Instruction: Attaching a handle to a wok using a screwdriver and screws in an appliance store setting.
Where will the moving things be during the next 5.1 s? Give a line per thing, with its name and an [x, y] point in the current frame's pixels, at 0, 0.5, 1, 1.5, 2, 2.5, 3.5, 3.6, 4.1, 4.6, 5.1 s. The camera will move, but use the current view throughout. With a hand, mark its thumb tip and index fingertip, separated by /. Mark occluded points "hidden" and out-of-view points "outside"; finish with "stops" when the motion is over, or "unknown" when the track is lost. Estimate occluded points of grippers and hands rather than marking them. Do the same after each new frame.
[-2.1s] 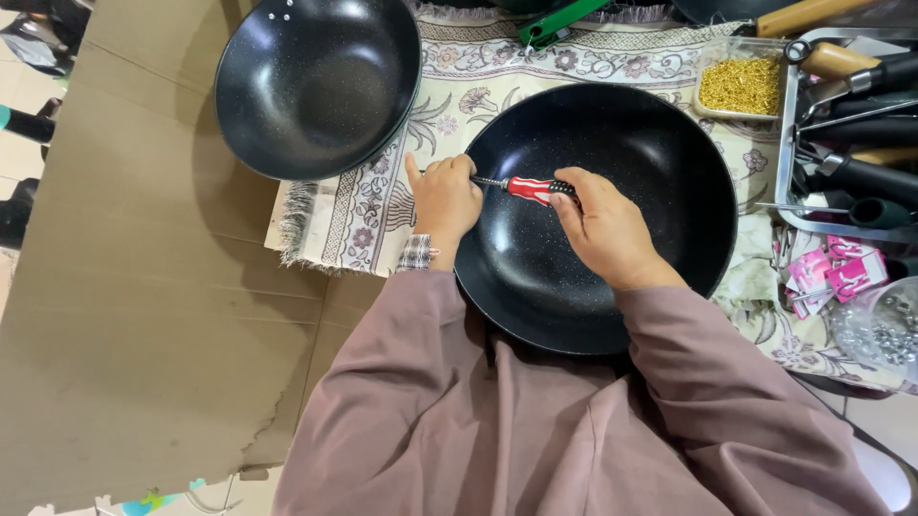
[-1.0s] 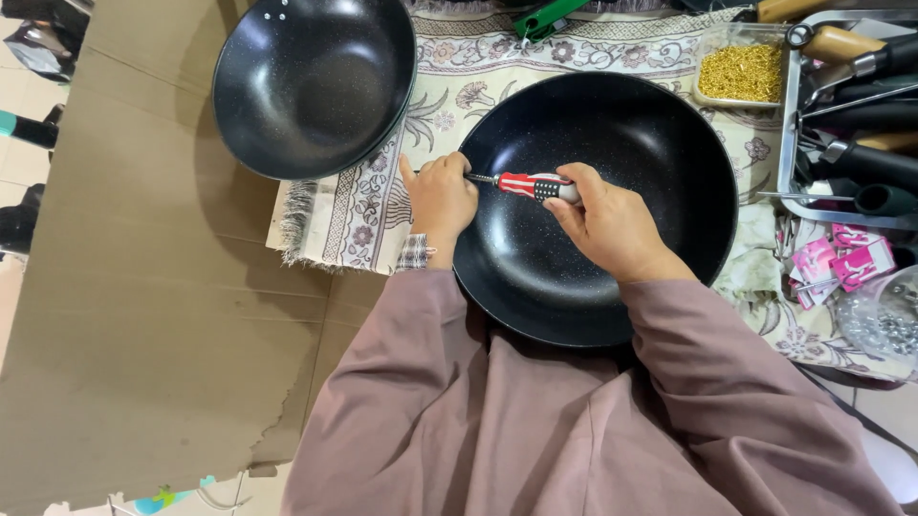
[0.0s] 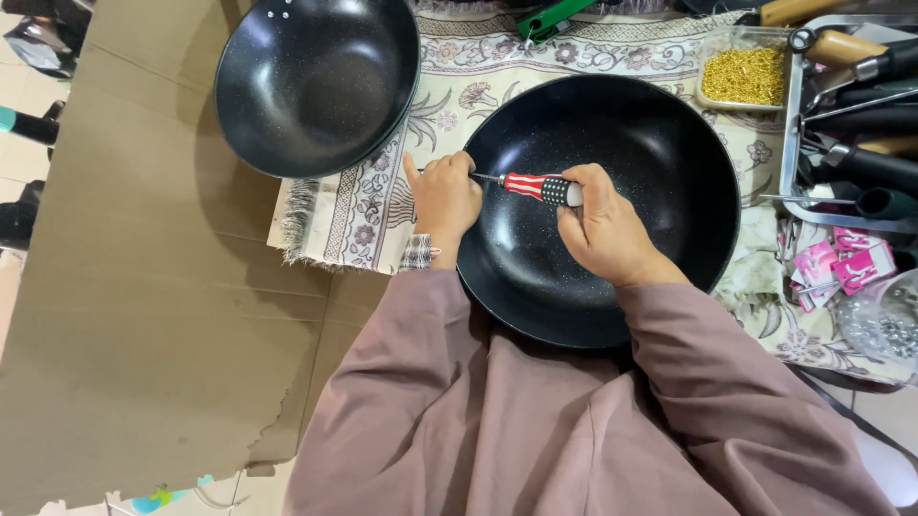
screwdriver with American flag handle: [526, 185] [524, 185] [523, 190] [527, 187] [548, 185] [534, 196] stops
left hand: [465, 179]/[471, 173] [463, 180]/[470, 172] [463, 179]/[470, 173] [463, 180]/[469, 172] [460, 201]/[459, 176] [468, 204]/[469, 184] [462, 195]/[470, 189] stops
right hand: [565, 211]/[566, 175] [558, 206]/[564, 172] [550, 207]/[569, 184] [556, 196]/[576, 183] [579, 207]/[591, 177] [563, 202]/[568, 179] [555, 205]/[562, 181] [558, 203]/[564, 179] [568, 201]/[558, 176] [570, 208]/[566, 172] [567, 202]/[564, 170]

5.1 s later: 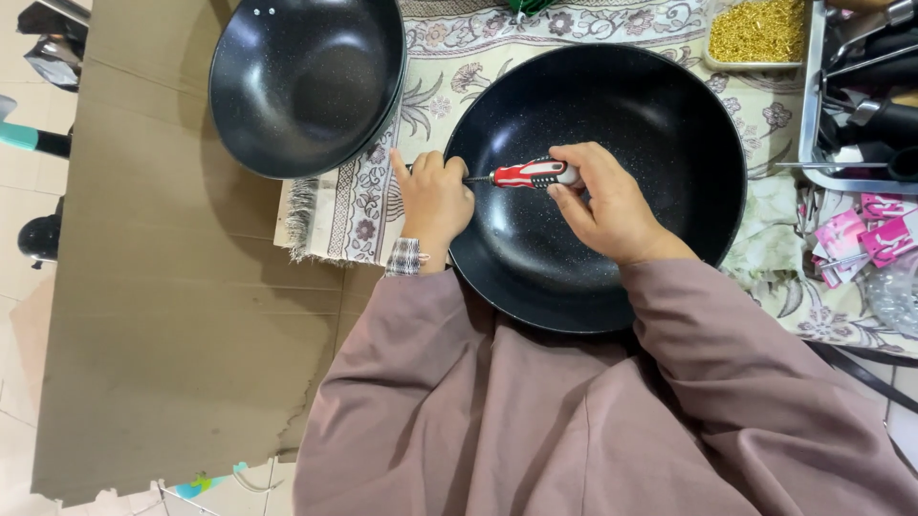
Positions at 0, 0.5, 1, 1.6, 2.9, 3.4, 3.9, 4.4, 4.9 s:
left hand: [453, 182]/[461, 177] [453, 182]/[462, 177] [454, 183]/[462, 177] [453, 185]/[460, 178] [453, 186]/[461, 180] [452, 188]/[458, 180] [453, 187]/[459, 180] [451, 219]/[437, 187] [459, 200]/[455, 179]
right hand: [557, 185]/[552, 151] [548, 179]/[564, 166] [553, 188]/[538, 178] [553, 171]/[558, 157] [556, 201]/[546, 174] [544, 184]/[540, 158] [535, 185]/[558, 169] [561, 181]/[571, 159] [542, 181]/[547, 163]

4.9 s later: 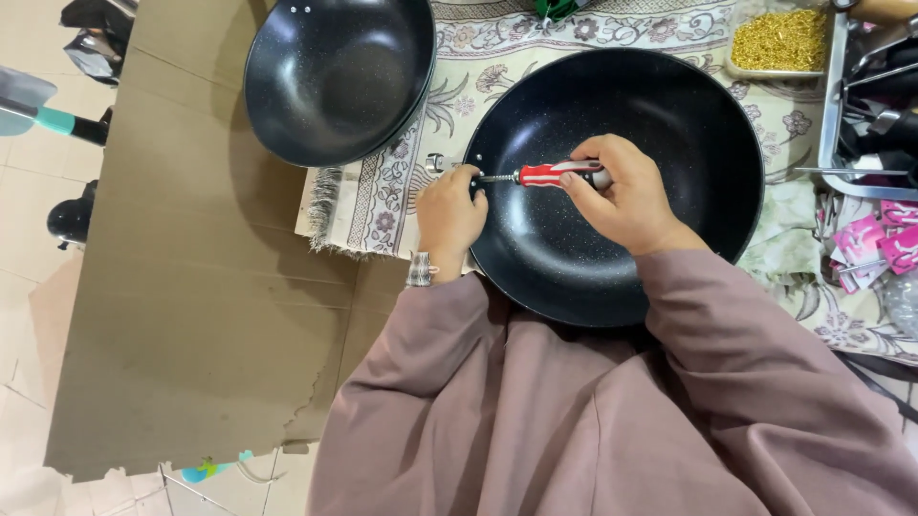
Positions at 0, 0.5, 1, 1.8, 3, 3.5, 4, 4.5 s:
right hand: [567, 172]/[573, 155] [559, 184]/[566, 165] [565, 183]/[571, 163] [566, 189]/[573, 162] [576, 178]/[585, 144] [573, 184]/[574, 164] [580, 201]/[577, 184] [561, 183]/[575, 157]

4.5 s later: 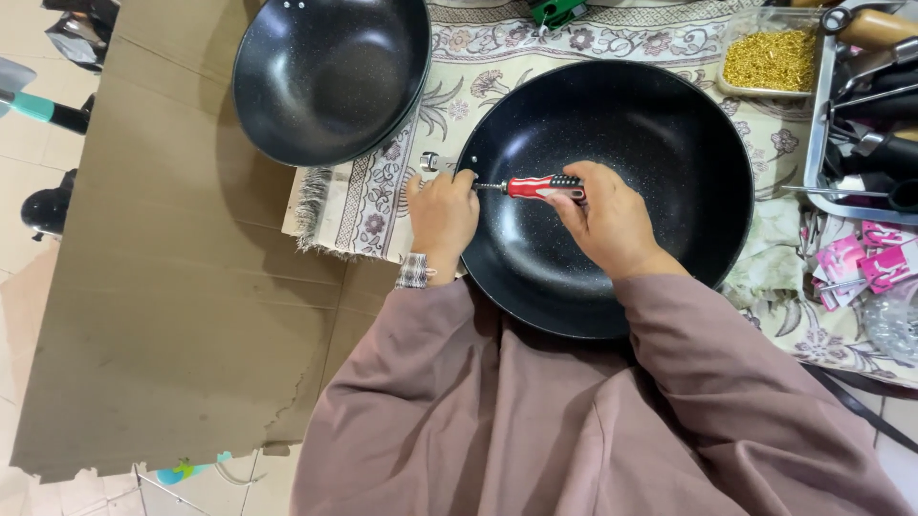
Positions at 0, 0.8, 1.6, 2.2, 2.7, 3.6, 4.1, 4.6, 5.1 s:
right hand: [553, 194]/[568, 168] [566, 206]/[556, 184] [562, 193]/[571, 173] [560, 198]/[561, 172] [566, 211]/[572, 171] [565, 215]/[566, 182] [552, 202]/[550, 175] [550, 196]/[571, 183] [557, 209]/[552, 188]

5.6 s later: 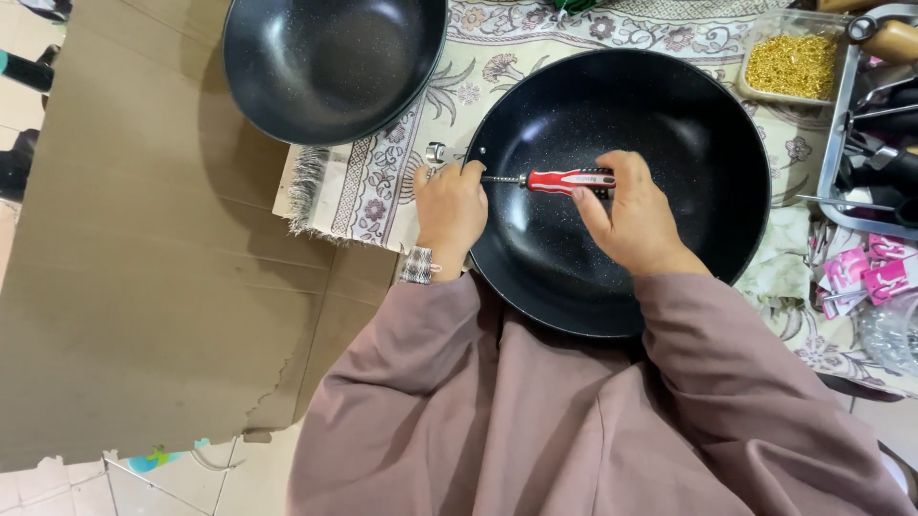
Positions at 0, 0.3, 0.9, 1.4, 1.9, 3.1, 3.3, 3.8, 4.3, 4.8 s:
right hand: [581, 191]/[601, 162] [596, 208]/[591, 183] [571, 199]/[588, 169] [598, 211]/[598, 172] [589, 200]/[577, 171] [580, 188]/[589, 166] [594, 187]/[595, 164] stops

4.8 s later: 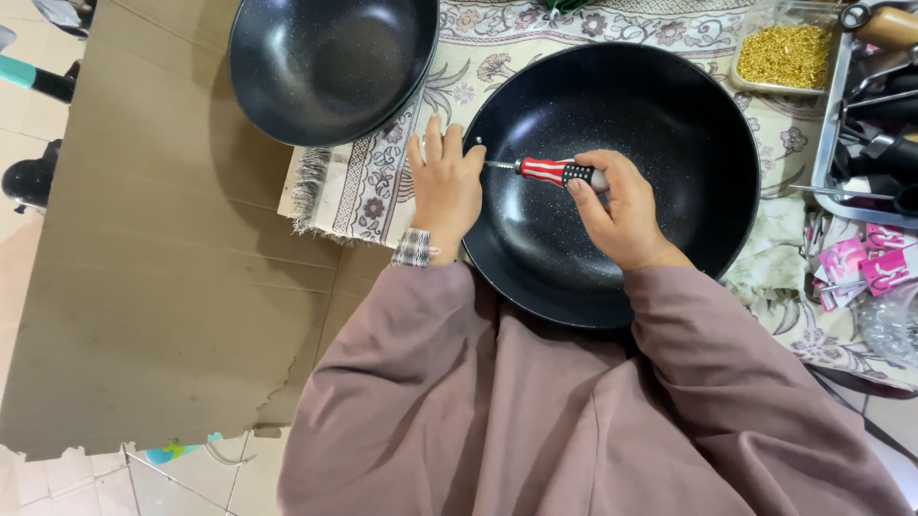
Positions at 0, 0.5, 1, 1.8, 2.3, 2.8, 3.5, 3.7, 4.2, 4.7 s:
screwdriver with American flag handle: [542, 169] [544, 166] [543, 165] [543, 162] [547, 166] [728, 241] outside outside outside outside
left hand: [471, 162]/[481, 153] [475, 162]/[482, 151] [474, 166]/[480, 154] [473, 165]/[479, 156] [462, 166]/[466, 144] [571, 306]/[580, 283] [723, 278]/[767, 244] [761, 269]/[806, 236] [747, 326]/[802, 288] [569, 294]/[575, 250]
right hand: [578, 177]/[581, 156] [579, 175]/[580, 153] [577, 180]/[580, 146] [579, 179]/[581, 145] [586, 183]/[600, 152] [769, 284]/[816, 272] outside outside outside [651, 308]/[646, 278]

